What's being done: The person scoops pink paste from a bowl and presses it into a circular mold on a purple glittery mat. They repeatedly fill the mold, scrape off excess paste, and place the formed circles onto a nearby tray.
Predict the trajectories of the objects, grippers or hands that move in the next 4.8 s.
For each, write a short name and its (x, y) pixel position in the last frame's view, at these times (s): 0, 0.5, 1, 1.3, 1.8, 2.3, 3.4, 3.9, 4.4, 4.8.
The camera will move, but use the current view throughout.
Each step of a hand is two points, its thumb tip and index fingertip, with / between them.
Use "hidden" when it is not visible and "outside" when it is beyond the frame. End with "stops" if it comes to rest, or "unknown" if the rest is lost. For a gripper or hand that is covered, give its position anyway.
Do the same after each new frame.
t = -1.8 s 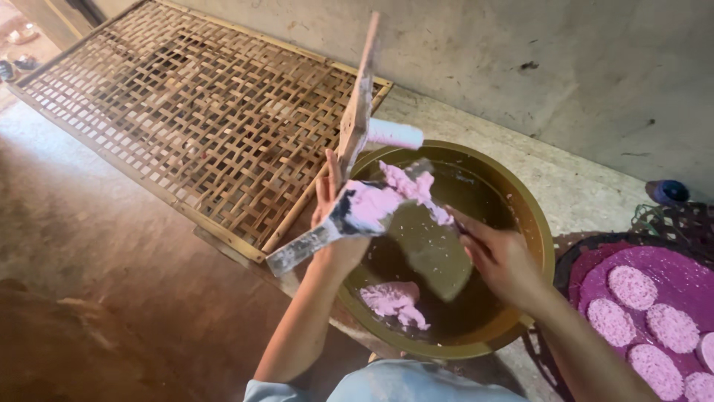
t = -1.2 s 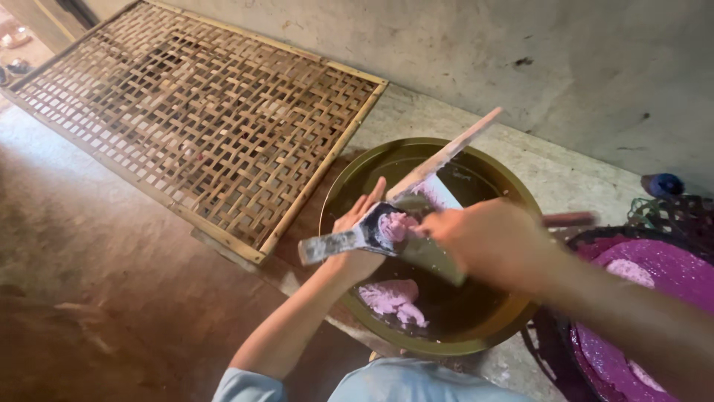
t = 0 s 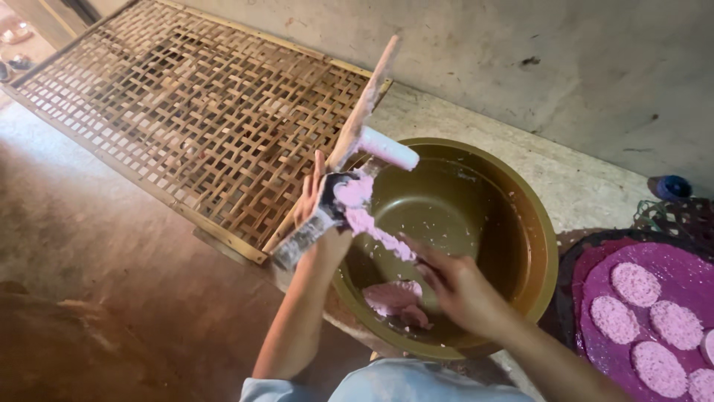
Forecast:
wooden dough press with brass nozzle: (346, 184) (315, 170) (499, 251) (631, 361) outside outside outside outside outside outside
thin wooden spatula: (413, 257) (406, 262) (467, 258) stops
white ring mold: (710, 348) (710, 348) (710, 348) (710, 348) (710, 348) (710, 348) (710, 348) (710, 348) outside (703, 271)
round black woven tray: (641, 329) (641, 329) (641, 329) (641, 329) (641, 329) (641, 329) (641, 329) (641, 329) (641, 329) (612, 333)
left hand: (355, 196)/(335, 166) (327, 195)/(305, 157) (449, 307)/(460, 284) (580, 389)/(575, 352) outside outside outside outside outside (661, 234)/(652, 235)
right hand: (422, 274)/(407, 238) (418, 275)/(403, 256) (575, 250)/(553, 178) outside outside outside outside outside outside outside

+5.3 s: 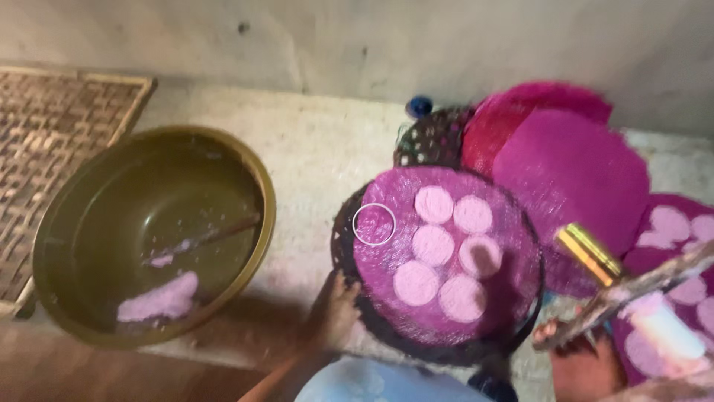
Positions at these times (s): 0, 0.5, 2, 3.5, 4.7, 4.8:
wooden dough press with brass nozzle: (647, 313) (650, 343) (400, 231) (400, 229) (419, 225) (414, 217)
white ring mold: (374, 224) (376, 253) (379, 212) stops
left hand: (356, 284)/(357, 265) (379, 284)/(379, 271) (331, 168)/(339, 171) (345, 161)/(359, 168) (339, 149)/(388, 146) (336, 138)/(370, 144)
right hand: (600, 330)/(580, 316) (640, 396)/(586, 334) (448, 255)/(451, 294) (434, 251)/(434, 274) (466, 249)/(448, 277) (459, 232)/(446, 269)

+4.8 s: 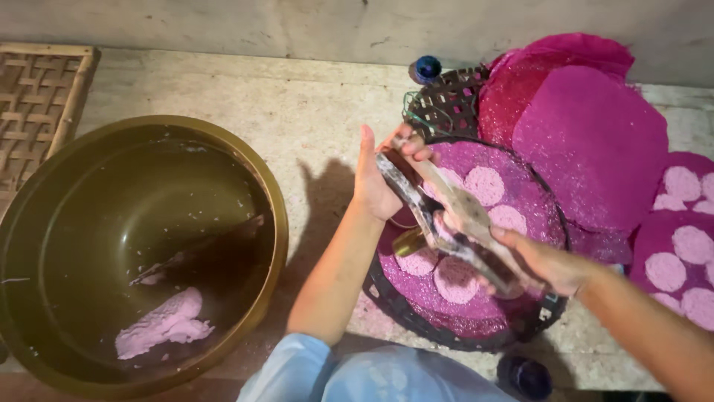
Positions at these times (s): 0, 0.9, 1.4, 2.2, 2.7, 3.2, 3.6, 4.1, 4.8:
wooden dough press with brass nozzle: (455, 218) (420, 177) (429, 175) (505, 157) (557, 167) (540, 161) stops
white ring mold: (404, 209) (404, 209) (404, 209) (411, 212) (371, 216) (321, 288) (332, 287) stops
purple mat with pink dough circles: (471, 232) (471, 232) (471, 232) (471, 232) (471, 232) (471, 232) (448, 246) (477, 254) (651, 324)
left hand: (359, 125)/(404, 133) (333, 116)/(350, 137) (345, 122)/(360, 139) (402, 232)/(412, 174) (382, 243)/(357, 184) (336, 289)/(315, 252) (380, 191)/(373, 176) (423, 168)/(416, 165) (589, 242)/(578, 238)
right hand: (498, 228)/(481, 267) (451, 185)/(459, 206) (461, 181)/(470, 204) (537, 188)/(527, 199) (572, 195)/(596, 193) (525, 265)/(538, 260) (527, 253)/(536, 248) (562, 243)/(568, 241) outside

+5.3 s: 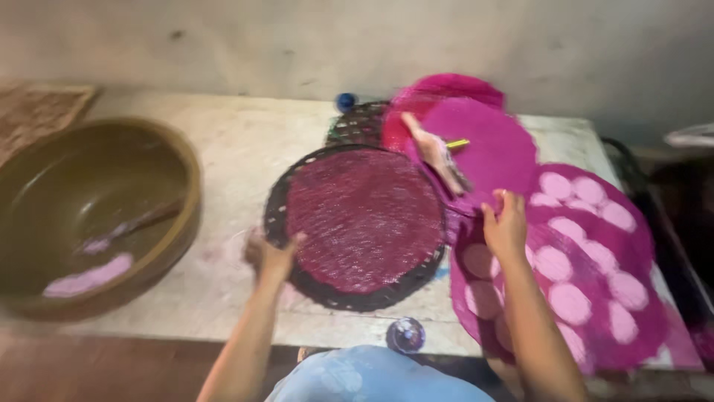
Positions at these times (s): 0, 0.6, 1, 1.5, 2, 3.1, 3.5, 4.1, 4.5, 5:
wooden dough press with brass nozzle: (436, 153) (442, 146) (458, 178) (266, 321) outside outside outside outside outside outside
thin wooden spatula: (134, 226) (134, 226) (134, 226) (134, 226) (134, 226) (142, 238) (141, 263) (72, 276) (76, 153) (44, 185)
white ring mold: (245, 246) (233, 272) (229, 258) (270, 262) stops
round black woven tray: (355, 227) (342, 235) stops
dark red glittery mat: (363, 220) (342, 227) stops
left hand: (301, 237)/(251, 227) (248, 269)/(238, 256) (232, 284)/(233, 279) (248, 319)/(248, 271) (20, 386)/(60, 369) outside outside outside outside outside
right hand: (485, 205)/(498, 193) (438, 174)/(458, 157) (452, 214)/(464, 203) (312, 342)/(293, 292) outside (138, 233)/(137, 231) (135, 263)/(132, 267) (46, 270)/(42, 273) (4, 197)/(20, 195) (17, 192)/(3, 192)

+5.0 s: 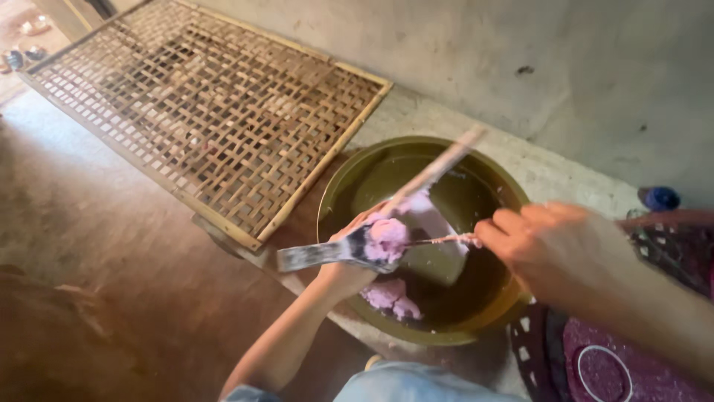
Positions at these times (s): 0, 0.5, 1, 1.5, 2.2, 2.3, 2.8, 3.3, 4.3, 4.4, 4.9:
wooden dough press with brass nozzle: (385, 232) (382, 243) (372, 238) (369, 232) (364, 218) (370, 224) (350, 197) (358, 184) (325, 196) (349, 208) outside
thin wooden spatula: (502, 234) (536, 253) (524, 252) (521, 251) (524, 230) (529, 237) (422, 225) (415, 243) (447, 293) (424, 280) (424, 280)
left hand: (395, 250)/(395, 231) (393, 275)/(390, 223) (379, 251)/(377, 207) (385, 252)/(374, 207) (363, 224)/(359, 187) (373, 234)/(363, 186) (347, 199)/(336, 175) (361, 201)/(343, 170) (350, 212)/(337, 190) (378, 237)/(370, 216) outside
right hand: (526, 255)/(506, 246) (484, 266)/(485, 258) (504, 269)/(493, 260) (462, 267)/(452, 256) (486, 246)/(476, 235) (451, 248)/(443, 240) (419, 248)/(406, 206) (415, 252)/(409, 233) (420, 298)/(419, 295) (435, 292)/(432, 285) outside

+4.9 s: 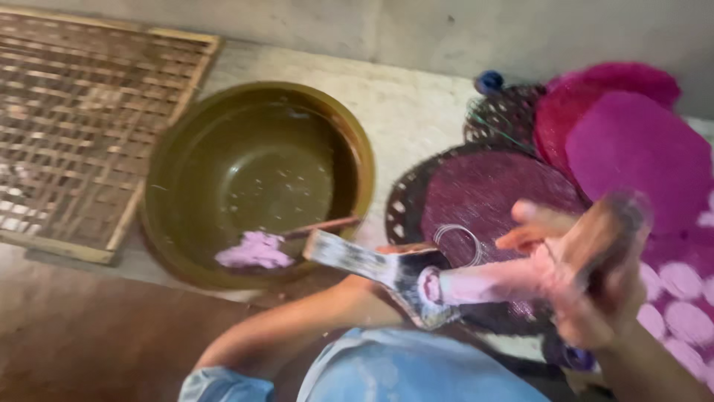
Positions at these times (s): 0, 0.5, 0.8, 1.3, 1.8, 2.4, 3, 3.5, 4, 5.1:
wooden dough press with brass nozzle: (474, 281) (551, 286) (582, 237) (512, 213) (511, 213) (499, 216) (499, 199) (626, 222) (673, 223) (498, 179)
white ring mold: (456, 248) (456, 248) (456, 248) (456, 248) (456, 248) (456, 248) (456, 248) (473, 243) (482, 204) (475, 191)
left hand: (437, 320)/(449, 270) (560, 319)/(566, 288) (501, 223)/(550, 159) (418, 160)/(436, 159) (428, 162)/(440, 163) (422, 157)/(436, 161) (423, 136)/(443, 141) (475, 267)/(484, 203) (486, 233)/(482, 172) (422, 132)/(436, 147)
right hand: (568, 224)/(499, 194) (595, 308)/(605, 243) (667, 268)/(582, 280) (569, 226)/(550, 256) (550, 224)/(558, 259) (539, 229)/(547, 267) (533, 218)/(524, 230) (667, 279)/(612, 242) (710, 287)/(647, 237) (532, 183)/(550, 218)

